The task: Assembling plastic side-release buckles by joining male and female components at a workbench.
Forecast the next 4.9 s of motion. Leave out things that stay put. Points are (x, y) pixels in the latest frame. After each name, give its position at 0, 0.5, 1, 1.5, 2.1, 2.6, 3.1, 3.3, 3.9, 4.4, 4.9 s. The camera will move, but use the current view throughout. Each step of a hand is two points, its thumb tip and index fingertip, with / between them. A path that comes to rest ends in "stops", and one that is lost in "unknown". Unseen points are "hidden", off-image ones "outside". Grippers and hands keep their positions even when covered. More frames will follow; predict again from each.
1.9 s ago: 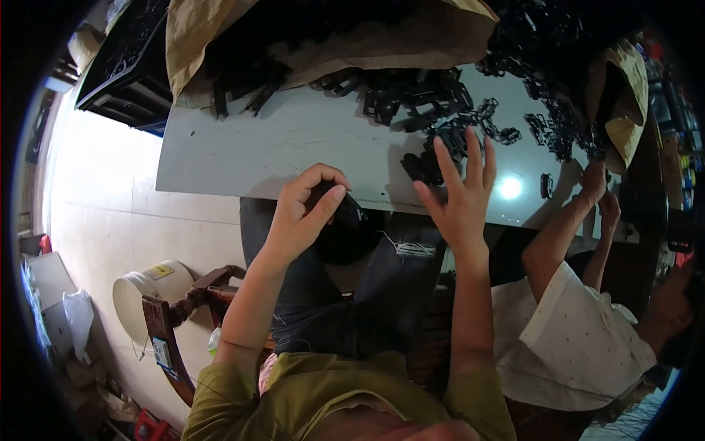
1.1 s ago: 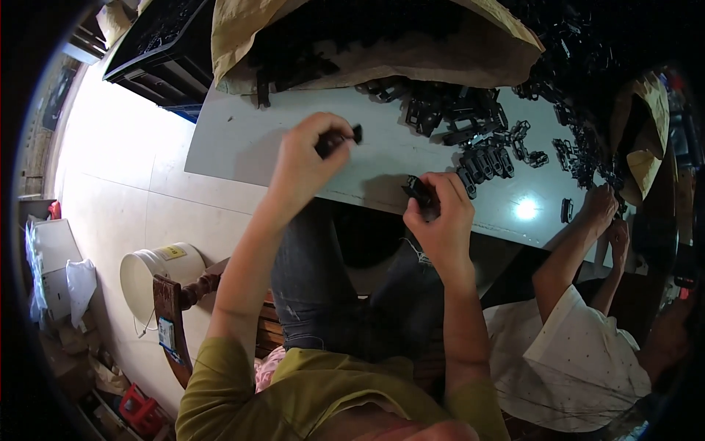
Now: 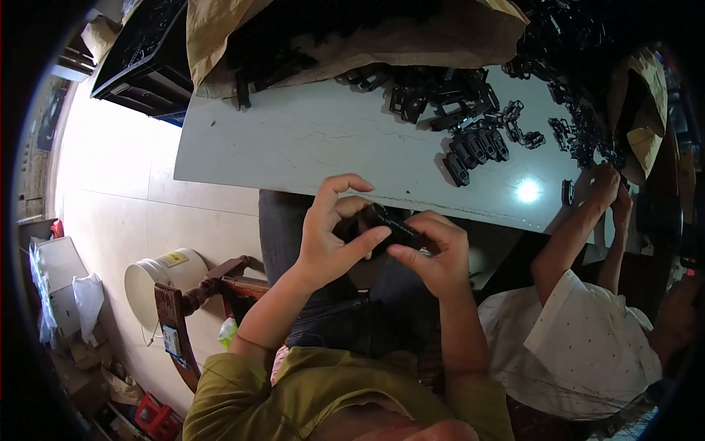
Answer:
black buckle housing: (401, 229) (386, 240) hidden hidden hidden hidden hidden hidden hidden hidden hidden
black buckle insert: (378, 217) (367, 231) hidden hidden hidden hidden hidden hidden hidden hidden hidden
black buckle housing: (456, 170) (456, 170) (454, 169) (423, 184) (394, 193) (401, 208) (284, 148) hidden hidden hidden hidden
black buckle insert: hidden hidden hidden (372, 163) (376, 185) (382, 200) hidden hidden hidden hidden hidden
black buckle housing: (464, 153) (464, 153) (464, 153) (464, 153) (464, 153) (464, 153) (464, 153) (428, 164) (398, 189) (392, 185) (389, 182)
black buckle insert: hidden hidden hidden hidden hidden hidden hidden hidden (282, 85) (362, 162) (365, 185)
black buckle housing: (499, 143) (499, 143) (499, 143) (499, 143) (499, 143) (499, 143) (472, 146) (463, 147) stops
left hand: (386, 231)/(362, 183) (372, 241)/(371, 216) (286, 76)/(286, 53) (367, 163)/(372, 150) (381, 182)/(394, 172) (389, 211)/(393, 192) (291, 137)/(296, 128) (271, 99)/(270, 88) (272, 107)/(268, 91) (351, 169)/(359, 144) (371, 194)/(381, 170)
right hand: (389, 252)/(400, 234) (394, 257)/(396, 242) (452, 180)/(463, 167) (423, 194)/(430, 171) (406, 210)/(404, 181) (400, 226)/(409, 216) (465, 156)/(486, 135) (440, 171)/(458, 140) (406, 199)/(407, 184) (405, 195)/(408, 170) (399, 196)/(391, 169)

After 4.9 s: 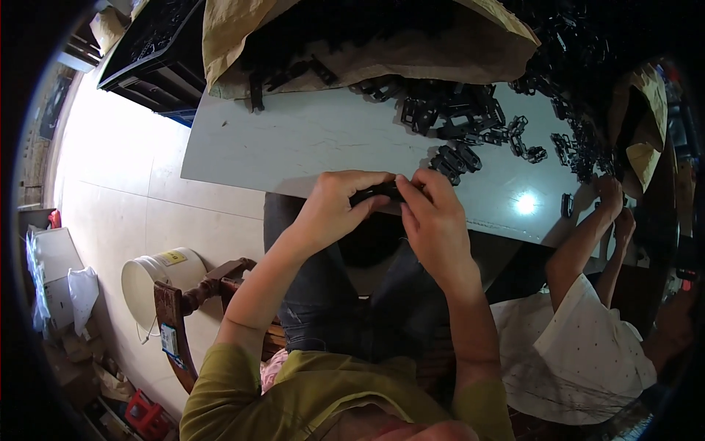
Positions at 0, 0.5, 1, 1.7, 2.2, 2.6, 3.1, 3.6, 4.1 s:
black buckle housing: (403, 192) (401, 241) (383, 264) (372, 258) (365, 257) stops
black buckle insert: (372, 193) (366, 233) (357, 254) hidden hidden hidden hidden hidden hidden
left hand: (378, 202)/(389, 179) (379, 241)/(387, 222) (356, 257)/(370, 250) (366, 245)/(369, 240) (362, 243)/(364, 247) (362, 240)/(363, 242) stops
right hand: (405, 206)/(399, 179) (385, 249)/(396, 241) (372, 269)/(383, 256) (369, 259)/(371, 275) (362, 254)/(360, 266) (367, 247)/(359, 259) (366, 245)/(357, 254) stops

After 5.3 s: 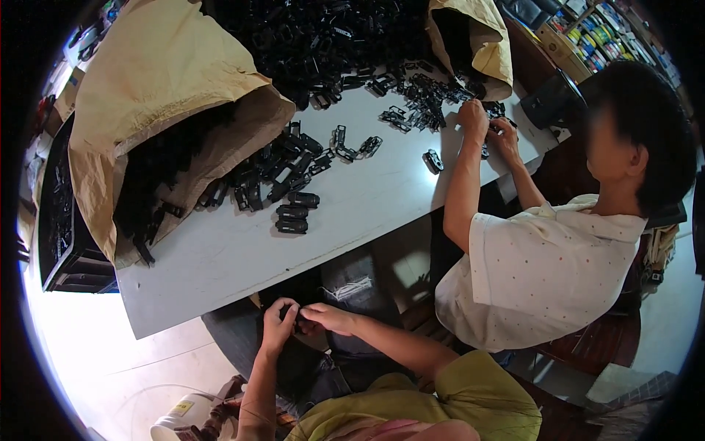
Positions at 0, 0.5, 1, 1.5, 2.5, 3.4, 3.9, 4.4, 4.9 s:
black buckle housing: (292, 226) (292, 226) (292, 226) (301, 231) (266, 268) (298, 308) (293, 316) hidden hidden
black buckle insert: hidden hidden hidden hidden (242, 282) (276, 316) (281, 320) hidden hidden
black buckle housing: (292, 212) (292, 212) (292, 212) (292, 212) (292, 212) (292, 212) (292, 212) (294, 231) (264, 269)
black buckle insert: (171, 208) (171, 208) (171, 208) (171, 208) (171, 208) (171, 208) (171, 208) (168, 213) (237, 274)
left hand: (295, 306)/(296, 306) (289, 304)/(295, 305) (285, 302)/(287, 299) (258, 311)/(256, 305) (249, 286)/(248, 263) (292, 316)/(285, 302) (281, 313)/(279, 298) (181, 229)/(179, 213) (240, 272)/(240, 258)
right hand: (301, 309)/(295, 319) (301, 311)/(304, 324) (298, 318)/(308, 322) (307, 238)/(305, 228) (280, 275)/(266, 255) (303, 319)/(311, 303) (308, 318)/(308, 309) (307, 242)/(301, 228) (280, 272)/(261, 257)

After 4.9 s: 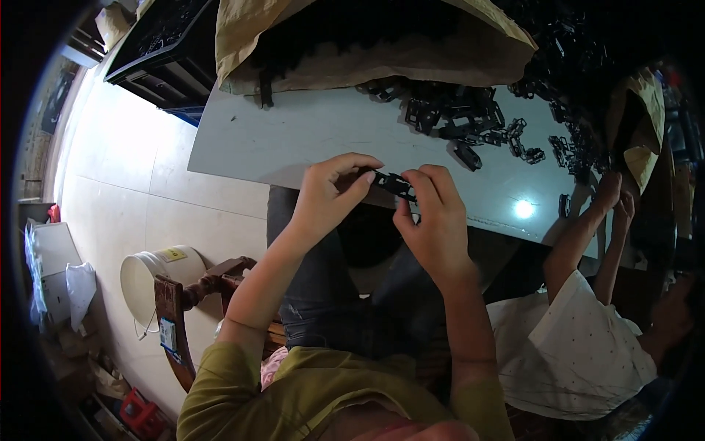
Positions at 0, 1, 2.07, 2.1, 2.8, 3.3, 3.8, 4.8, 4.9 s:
black buckle housing: (467, 155) (471, 160) (410, 186) (412, 186) (393, 244) hidden hidden hidden hidden
black buckle insert: (266, 88) hidden (390, 178) (392, 179) (374, 241) hidden hidden hidden hidden
black buckle housing: (564, 206) (564, 206) (564, 206) (564, 206) (513, 197) (460, 189) (458, 190) (424, 197) (416, 195)
black buckle insert: hidden hidden hidden hidden hidden hidden (334, 96) (380, 183) (385, 185)
left hand: (370, 174)/(378, 162) (267, 77)/(257, 70) (399, 168)/(408, 160) (402, 172)/(411, 162) (391, 249)/(405, 229) (327, 49)/(311, 24) (340, 103)/(332, 78) (379, 190)/(391, 170) (382, 196)/(395, 177)
right hand: (408, 202)/(408, 176) (471, 166)/(483, 154) (418, 202)/(419, 175) (420, 201)/(422, 175) (536, 201)/(556, 195) (463, 201)/(468, 193) (455, 193)/(463, 177) (423, 206)/(428, 183) (419, 209)/(422, 185)

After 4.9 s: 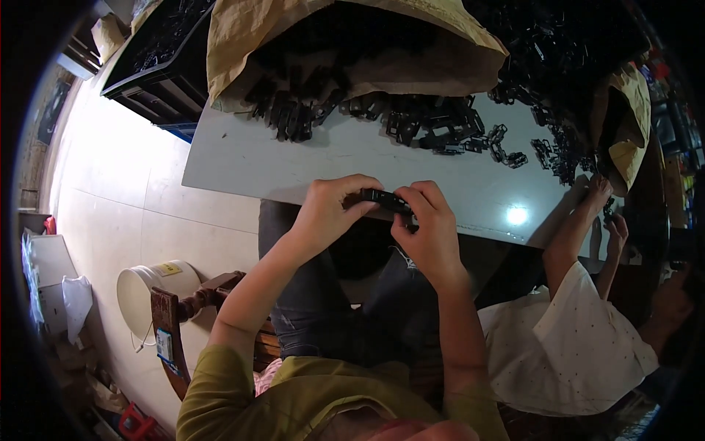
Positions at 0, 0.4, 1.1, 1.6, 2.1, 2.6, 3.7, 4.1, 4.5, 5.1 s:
black buckle housing: (397, 204) (398, 213) (369, 210) hidden hidden hidden hidden hidden hidden hidden
black buckle insert: (367, 196) (367, 211) hidden hidden hidden hidden hidden hidden hidden hidden
black buckle housing: hidden hidden hidden (441, 155) (430, 174) (446, 176) (408, 202) (401, 201) (402, 206) (381, 205)
small open buckle frame: hidden hidden hidden hidden (424, 156) (443, 165) (388, 171) stops
black buckle insert: hidden hidden hidden hidden hidden hidden hidden hidden (309, 143) (360, 207)
left hand: (364, 206)/(376, 188) (373, 218)/(385, 197) (361, 196)/(364, 195) (366, 191)/(373, 186) (420, 176)/(418, 148) (401, 169)/(398, 158) (395, 200)/(387, 194) (305, 140)/(299, 124) (302, 158)/(298, 145) (370, 206)/(373, 189)
right hand: (400, 217)/(401, 195) (405, 227)/(405, 203) (444, 183)/(447, 166) (453, 167)/(460, 156) (437, 189)/(439, 180) (453, 188)/(453, 179) (404, 213)/(413, 189) (400, 210)/(410, 189) (407, 216)/(410, 196) (394, 225)/(388, 196)

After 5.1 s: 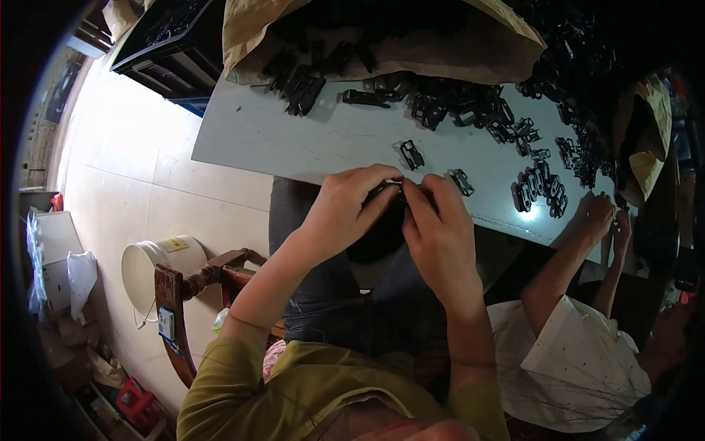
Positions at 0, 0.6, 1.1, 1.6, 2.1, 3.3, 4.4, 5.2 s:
black buckle insert: (366, 98) (366, 98) (361, 114) (394, 196) (408, 207) (393, 198) (371, 218) hidden
black buckle housing: (462, 182) (462, 182) (462, 182) (462, 182) (461, 191) (424, 212) (398, 225) hidden
small open buckle frame: hidden hidden (501, 161) (494, 196) hidden hidden hidden hidden
black buckle housing: hidden hidden hidden (436, 116) (436, 116) (436, 116) (436, 116) (458, 158)
left hand: (390, 190)/(395, 172) (377, 214)/(385, 186) (351, 126)/(352, 108) (377, 206)/(382, 186) (392, 218)/(400, 197) (384, 211)/(396, 189) (381, 227)/(391, 205) (418, 168)/(407, 140)
right hand: (414, 212)/(411, 181) (422, 161)/(444, 153) (505, 166)/(507, 156) (484, 192)/(497, 184) (454, 197)/(460, 179) (423, 218)/(425, 193) (394, 243)/(405, 236) (456, 165)/(465, 146)

